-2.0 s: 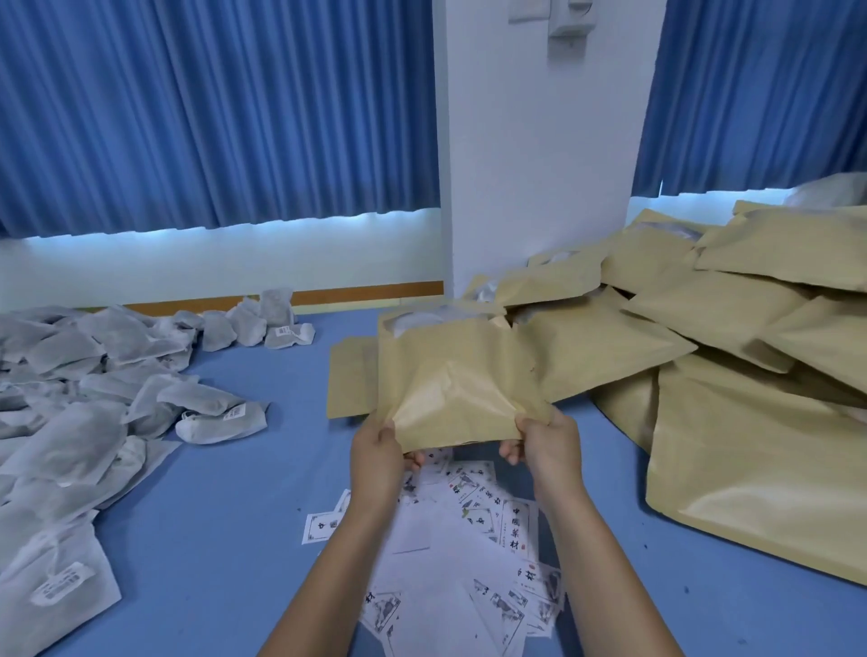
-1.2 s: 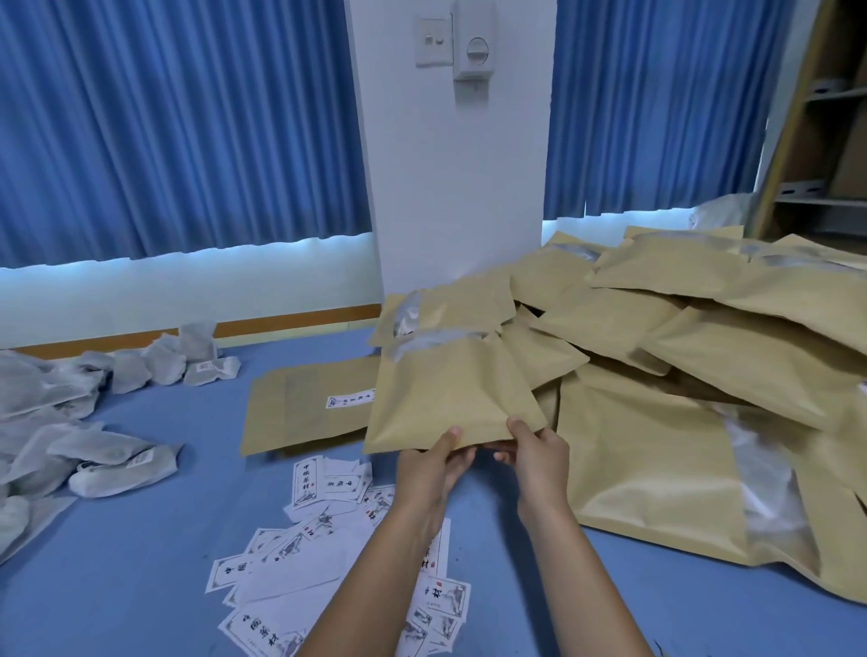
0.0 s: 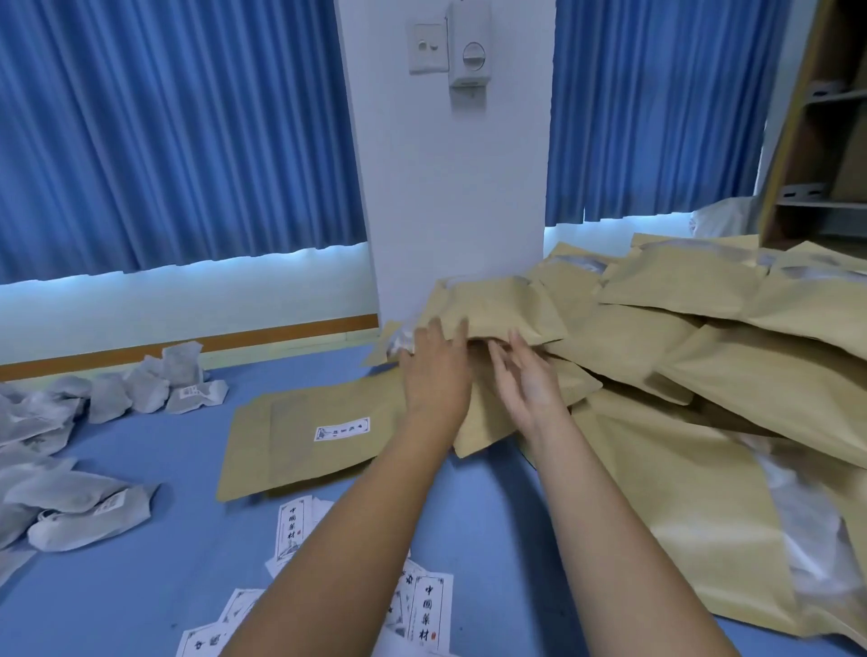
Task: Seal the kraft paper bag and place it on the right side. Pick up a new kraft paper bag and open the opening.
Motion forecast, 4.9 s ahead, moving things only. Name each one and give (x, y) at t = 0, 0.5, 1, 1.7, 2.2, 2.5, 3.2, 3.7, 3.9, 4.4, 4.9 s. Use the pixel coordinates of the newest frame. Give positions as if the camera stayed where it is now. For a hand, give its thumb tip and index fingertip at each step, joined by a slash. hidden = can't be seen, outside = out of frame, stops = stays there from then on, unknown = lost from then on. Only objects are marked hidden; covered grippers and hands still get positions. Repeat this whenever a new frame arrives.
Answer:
filled kraft paper bag: (494, 312) (410, 334) stops
kraft paper bag with white label: (322, 433) (319, 433) (313, 482) (231, 506) (224, 506) (219, 517) (167, 506) (188, 483) (189, 484) (241, 414) (250, 417)
small white sachet with barcode tag: (89, 522) (89, 522) (89, 522) (89, 522) (89, 522) (89, 522) (89, 522) (89, 522) (89, 522) (78, 524) (208, 496)
left hand: (458, 359)/(459, 314) (393, 455)/(387, 442) (289, 529)/(318, 510) (306, 549)/(310, 525) (309, 542)/(313, 521) (297, 530)/(296, 542) (216, 549)/(254, 517) (209, 574)/(255, 529) (205, 570)/(252, 521) (132, 501)/(132, 444) (184, 518)/(184, 498)
right hand: (504, 339)/(500, 334) (464, 411)/(464, 396) (377, 485)/(374, 474) (309, 539)/(304, 522) (314, 543)/(299, 535) (321, 528)/(307, 541) (345, 537)/(304, 506) (359, 509)/(338, 467) (363, 512)/(329, 481) (340, 453)/(331, 426) (330, 456)/(334, 436)

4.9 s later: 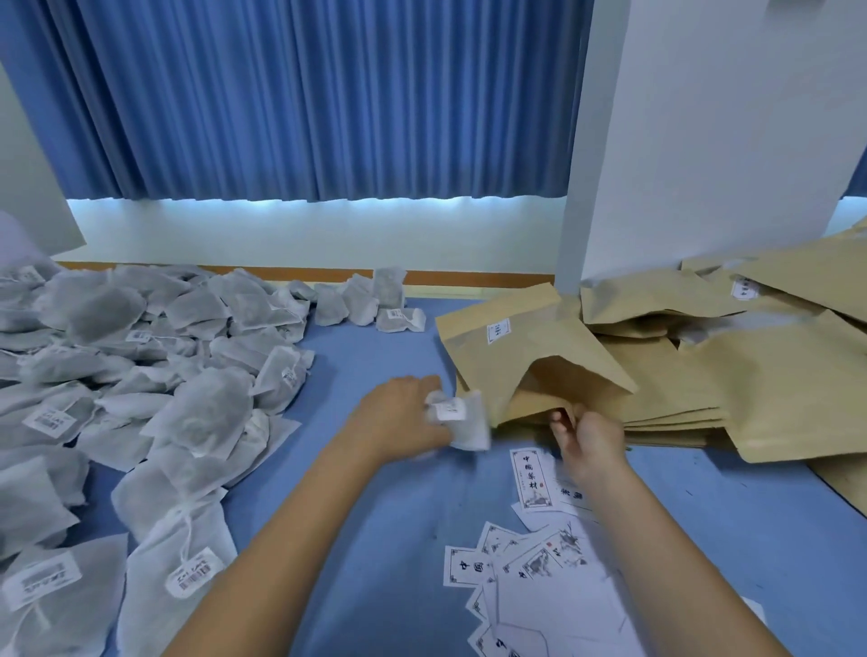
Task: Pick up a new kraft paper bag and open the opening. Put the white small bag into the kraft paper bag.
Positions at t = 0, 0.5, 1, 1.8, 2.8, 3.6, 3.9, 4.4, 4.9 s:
kraft paper bag with white label: (531, 352) (558, 340) (485, 367) (495, 393) (613, 362) (607, 384) (584, 397) (664, 399) (666, 400)
small white sachet with barcode tag: (458, 420) (568, 403) hidden hidden hidden hidden hidden hidden hidden
handful of white sachets: (203, 409) (203, 409) (203, 409) (202, 419) (457, 454) (670, 419) hidden hidden hidden
white mesh sachet: hidden hidden hidden hidden (581, 558) (631, 600) (631, 600) (645, 615) (426, 502)
white mesh sachet: hidden hidden hidden hidden (453, 547) (459, 475) stops
left hand: (447, 436)/(442, 416) (534, 388)/(525, 368) (502, 414)/(496, 444) (257, 469)/(237, 433) (479, 473)/(477, 430) (662, 384)/(659, 389) (607, 419)/(594, 400) (630, 609)/(637, 555) (538, 488)/(526, 461)
right hand: (569, 414)/(574, 393) (569, 434)/(564, 375) (522, 447)/(498, 422) (532, 444)/(520, 427) (645, 414)/(657, 410) (665, 486)/(635, 461) (645, 481)/(631, 415) (699, 467)/(691, 455) (715, 459)/(708, 457)

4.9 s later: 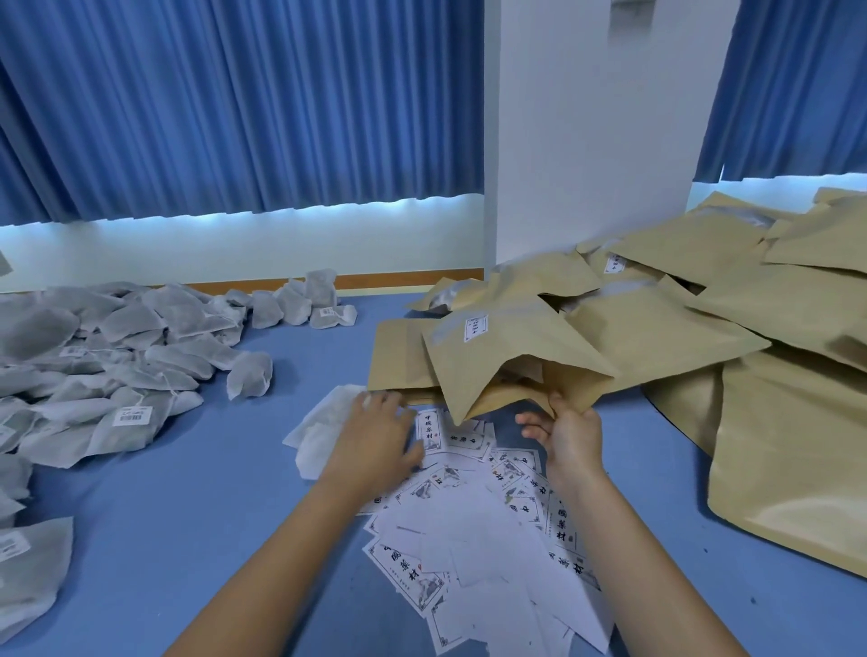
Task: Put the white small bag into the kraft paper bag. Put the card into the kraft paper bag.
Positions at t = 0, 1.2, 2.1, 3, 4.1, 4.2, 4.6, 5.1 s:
kraft paper bag with white label: (515, 352) (494, 349) (500, 352) (494, 369) (455, 385) (451, 385) (456, 388) (467, 393)
white printed card: hidden (498, 366) (526, 366) hidden hidden hidden hidden hidden
left hand: (424, 433)/(419, 416) (488, 362)/(495, 361) (508, 409)/(503, 392) (490, 400)/(513, 461) (442, 420)/(441, 419) (440, 420)/(439, 420) (444, 425)/(448, 422) (454, 434)/(468, 449)
right hand: (552, 393)/(543, 391) (526, 397)/(511, 404) (524, 402)/(517, 394) (544, 382)/(526, 387) (501, 413)/(509, 421) (496, 408)/(501, 420) (477, 422)/(481, 419) (464, 432)/(468, 431)

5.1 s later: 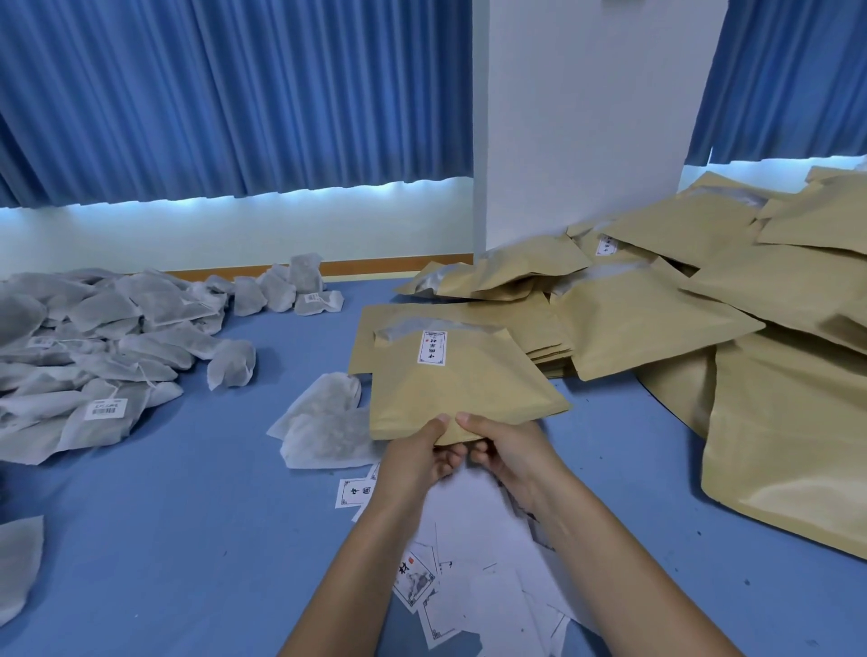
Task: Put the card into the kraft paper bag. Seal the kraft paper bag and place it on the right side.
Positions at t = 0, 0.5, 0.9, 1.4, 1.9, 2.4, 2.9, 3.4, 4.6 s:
kraft paper bag with white label: (458, 379) (490, 372) (483, 370) (477, 371) (477, 372) (471, 374) (641, 260) (632, 236) (632, 236)
white mesh sachet: (327, 440) (327, 440) (327, 440) (327, 440) (327, 440) (327, 440) (327, 440) (327, 440) (244, 398)
white mesh sachet: (317, 400) (317, 400) (317, 400) (317, 400) (317, 400) (317, 400) (317, 400) (317, 400) (214, 404)
left hand: (444, 421)/(459, 436) (443, 416)/(448, 448) (432, 413)/(445, 438) (433, 411)/(447, 435) (436, 414)/(447, 441) (419, 414)/(431, 431) (566, 307)/(580, 301) (621, 285)/(633, 294) (207, 397)/(217, 390)
right hand: (455, 419)/(459, 418) (451, 416)/(459, 430) (472, 408)/(479, 404) (494, 404)/(500, 401) (519, 401)/(529, 396) (565, 407)/(557, 404) (750, 340)/(740, 321) (629, 312)/(616, 305) (227, 442)/(256, 354)

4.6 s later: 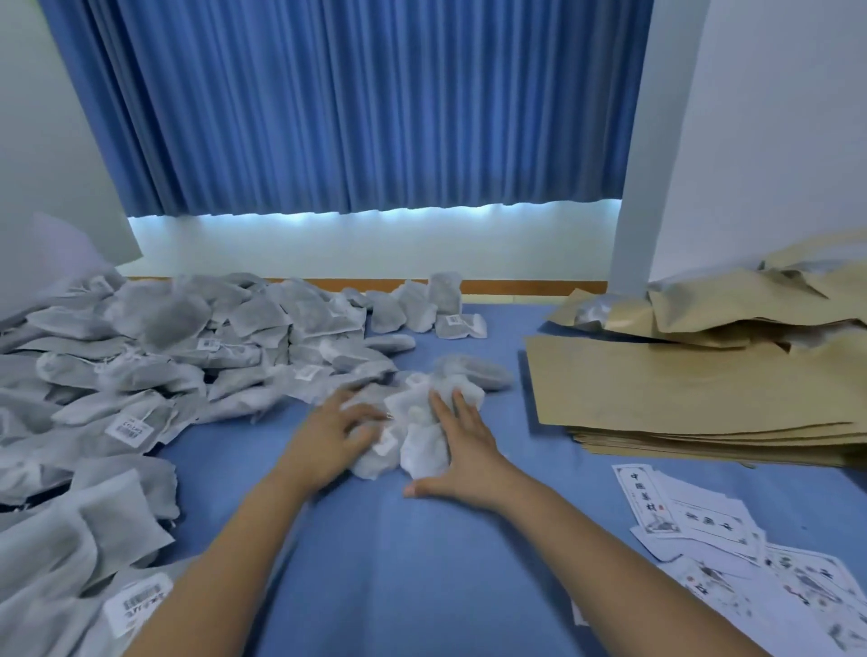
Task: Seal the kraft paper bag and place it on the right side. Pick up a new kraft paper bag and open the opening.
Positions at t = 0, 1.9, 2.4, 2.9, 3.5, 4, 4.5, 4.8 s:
heap of white sachets: (169, 373) hidden (92, 453) (119, 436) (176, 414) (180, 387) (187, 404) (197, 417)

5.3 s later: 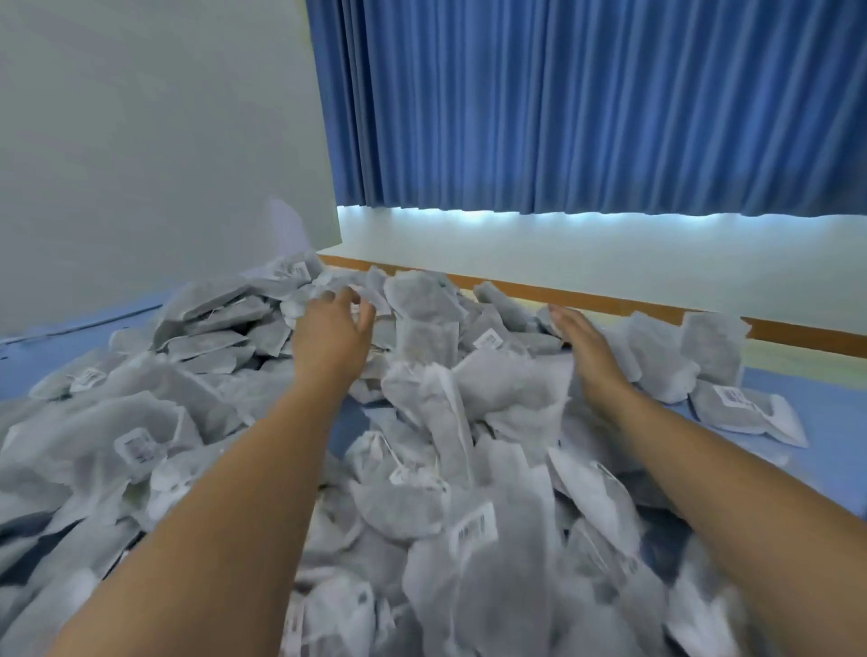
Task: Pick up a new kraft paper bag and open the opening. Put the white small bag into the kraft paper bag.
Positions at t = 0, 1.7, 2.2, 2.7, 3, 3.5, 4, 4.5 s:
heap of white sachets: (393, 440) (463, 427) hidden hidden hidden hidden hidden hidden
left hand: (361, 297)/(354, 303) (475, 289)/(472, 306) (743, 593)/(756, 437) outside outside unknown
right hand: (554, 314)/(546, 305) (537, 307)/(525, 268) (844, 633)/(777, 516) unknown

